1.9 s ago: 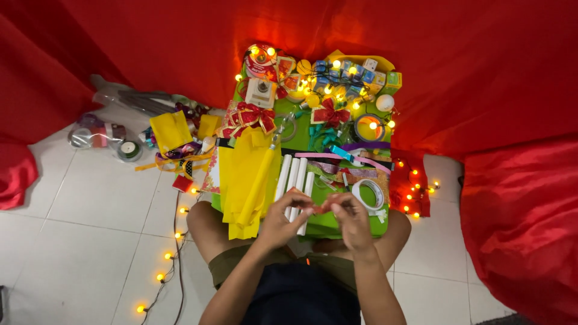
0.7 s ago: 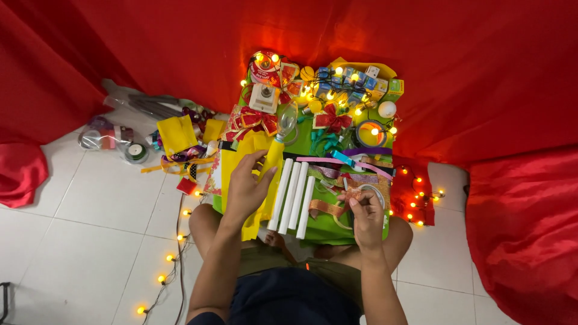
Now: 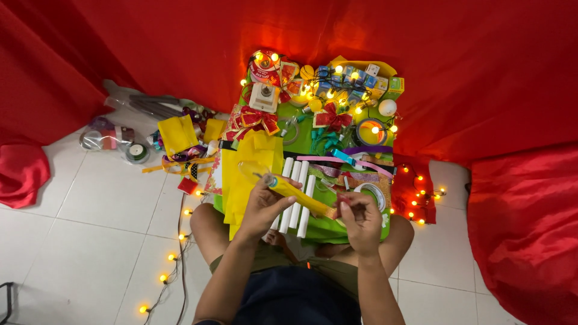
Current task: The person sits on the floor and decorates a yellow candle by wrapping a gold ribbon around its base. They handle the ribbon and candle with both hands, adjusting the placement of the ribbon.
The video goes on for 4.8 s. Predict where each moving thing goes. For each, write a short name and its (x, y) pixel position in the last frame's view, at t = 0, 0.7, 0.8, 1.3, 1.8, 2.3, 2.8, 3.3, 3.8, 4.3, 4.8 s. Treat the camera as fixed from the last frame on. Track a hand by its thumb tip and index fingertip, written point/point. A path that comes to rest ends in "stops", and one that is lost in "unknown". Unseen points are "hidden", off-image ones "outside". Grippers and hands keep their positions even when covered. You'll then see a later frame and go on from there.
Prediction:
yellow candle with clear bulb tip: (289, 190) (304, 218) (308, 219) (317, 206) (316, 196) (315, 191) (309, 192) (287, 182) (285, 187) stops
shiny copper-gold ribbon strip: (336, 213) (325, 204) (325, 204) (328, 198) hidden hidden hidden (315, 206) (305, 218) (305, 212) (305, 209)
left hand: (295, 198)/(291, 184) (317, 224)/(302, 221) (320, 225)/(307, 224) (293, 201)/(307, 200) (313, 220)/(315, 199) (305, 222)/(310, 199) (306, 207)/(315, 196) (297, 201)/(295, 186) (297, 202)/(291, 190) stops
right hand: (341, 204)/(346, 206) (330, 202)/(331, 202) (331, 201)/(332, 202) (333, 189)/(334, 190) (320, 187)/(324, 190) (316, 186)/(320, 187) (313, 194)/(318, 195) (314, 206)/(318, 209) (310, 216)/(308, 219) (311, 229)/(303, 215) (313, 229)/(298, 217)

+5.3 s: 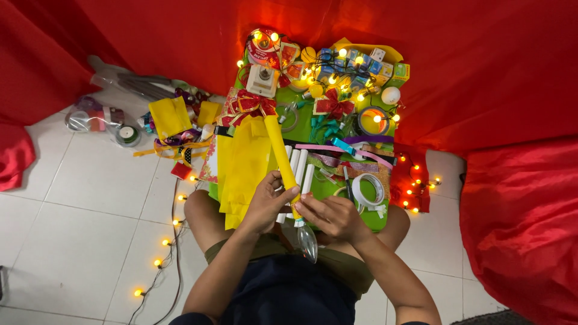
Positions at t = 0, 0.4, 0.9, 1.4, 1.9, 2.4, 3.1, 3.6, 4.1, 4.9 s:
yellow candle with clear bulb tip: (287, 175) (284, 178) (282, 177) (285, 186) (287, 185) (288, 182) (289, 184) (294, 184) (293, 185) (303, 197)
shiny copper-gold ribbon strip: (304, 199) (304, 205) (308, 203) (314, 205) (321, 197) (313, 191) (320, 191) (324, 192) (323, 189) (313, 183)
left hand: (297, 188)/(291, 178) (294, 189)/(289, 179) (293, 190)/(292, 181) (300, 195)/(295, 180) (304, 194)/(296, 180) (304, 189)/(295, 177) (309, 191)/(298, 179) (308, 187)/(299, 182) (308, 186)/(301, 182) (300, 215)/(305, 207)
right hand: (310, 221)/(296, 207) (317, 198)/(314, 189) (313, 188)/(310, 185) (301, 198)/(308, 185) (299, 194)/(303, 209) (297, 207)/(295, 206) (320, 197)/(318, 178) (318, 197)/(322, 186) (320, 198)/(324, 185) (314, 189)/(314, 188)

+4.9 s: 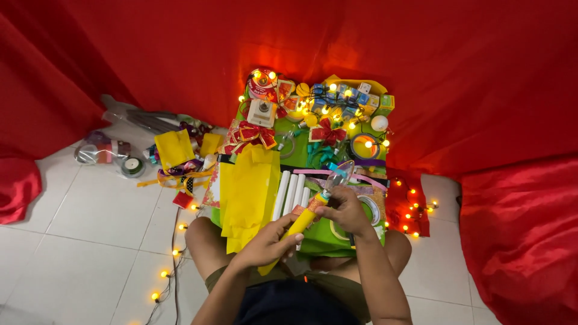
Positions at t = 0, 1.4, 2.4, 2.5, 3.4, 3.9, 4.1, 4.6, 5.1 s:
yellow candle with clear bulb tip: (304, 219) (286, 200) (299, 192) (301, 193) (302, 191) (306, 196) (310, 198) (308, 199) (302, 197)
shiny copper-gold ribbon strip: (313, 206) (303, 193) (306, 178) (308, 179) (306, 187) (311, 192) (313, 194) (280, 209) (293, 192)
left hand: (302, 236)/(307, 229) (281, 210)/(296, 204) (295, 206)/(295, 188) (301, 205)/(298, 183) (305, 206)/(296, 182) (303, 209)/(304, 186) (305, 211)/(307, 185) (303, 205)/(306, 192) (295, 195)/(311, 205)
right hand: (314, 211)/(314, 210) (313, 212)/(314, 212) (301, 208)/(303, 208) (301, 208)/(303, 208) (283, 211)/(288, 212) (276, 218)/(280, 210) (275, 221)/(280, 213) (259, 293)/(245, 254) (300, 230)/(307, 213)

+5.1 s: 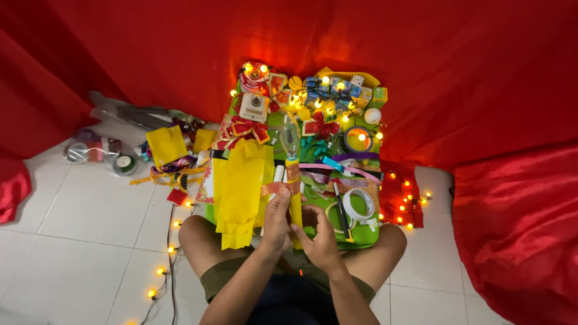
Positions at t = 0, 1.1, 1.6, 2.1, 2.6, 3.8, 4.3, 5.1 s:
yellow candle with clear bulb tip: (294, 192) (296, 191) (289, 191) (287, 190) (288, 185) (272, 210) (279, 210) (276, 207)
shiny copper-gold ribbon strip: (285, 187) (291, 186) (286, 184) (283, 188) (282, 187) (270, 197) (277, 199) (284, 202)
left hand: (287, 190)/(303, 200) (286, 196)/(290, 190) (283, 194)/(292, 189) (280, 204)/(291, 196) (270, 206)/(271, 193) (270, 205)/(271, 197) (278, 210)/(282, 202) (276, 195)/(285, 186)
right hand: (292, 225)/(299, 208) (300, 221)/(296, 207) (294, 222)/(292, 206) (293, 222)/(291, 205) (298, 218)/(303, 202) (297, 232)/(298, 213) (294, 216)/(291, 208) (298, 213)/(297, 212)

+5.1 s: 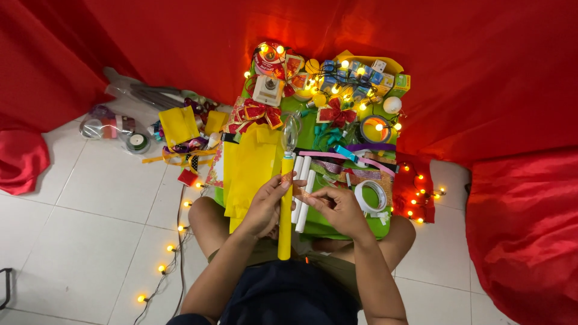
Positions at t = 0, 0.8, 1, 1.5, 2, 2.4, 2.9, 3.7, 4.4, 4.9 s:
shiny copper-gold ribbon strip: (295, 189) (292, 185) (287, 185) (288, 185) stops
left hand: (287, 181)/(297, 173) (287, 181)/(292, 168) (281, 180)/(292, 168) (283, 183)/(288, 167) (285, 182)/(282, 169) (292, 182)/(282, 170) (284, 183)/(288, 163) (292, 185)/(285, 166) (291, 192)/(286, 168) (295, 188)/(287, 169)
right hand: (309, 201)/(308, 200) (295, 205)/(293, 202) (295, 206)/(292, 204) (292, 204)/(290, 201) (292, 204)/(293, 203) (296, 205)/(295, 205) (294, 203)/(292, 204) (300, 204)/(299, 202) stops

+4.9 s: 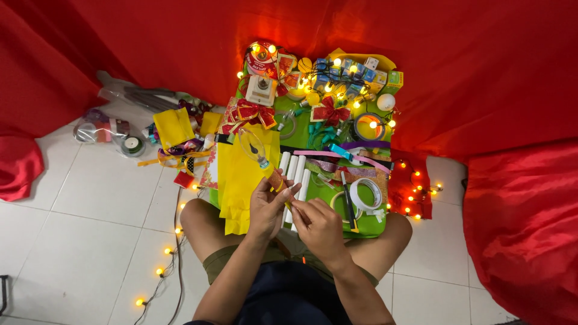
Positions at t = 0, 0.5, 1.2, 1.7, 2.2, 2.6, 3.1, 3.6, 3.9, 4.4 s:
yellow candle with clear bulb tip: (280, 188) (279, 187) (287, 181) (288, 181) (299, 167) (312, 163) (324, 160) (301, 160) (302, 162) (299, 170)
shiny copper-gold ribbon strip: (278, 183) (276, 183) (290, 185) (294, 186) (299, 163) (314, 164) (329, 159) (305, 161) (307, 167) (303, 177)
left hand: (289, 190)/(280, 171) (289, 187)/(275, 175) (288, 190)/(278, 170) (294, 188)/(289, 172) (307, 174)/(301, 158) (314, 178)/(314, 161) (337, 173)/(334, 160) (315, 176)/(311, 161) (309, 183)/(302, 164) (300, 190)/(297, 168)
right hand: (293, 206)/(291, 205) (288, 206)/(291, 207) (295, 202)/(304, 210) (307, 203)/(320, 186) (305, 207)/(309, 201) (314, 207)/(314, 200) (336, 203)/(339, 194) (320, 202)/(321, 192) (319, 208)/(316, 200) (316, 217)/(314, 210)

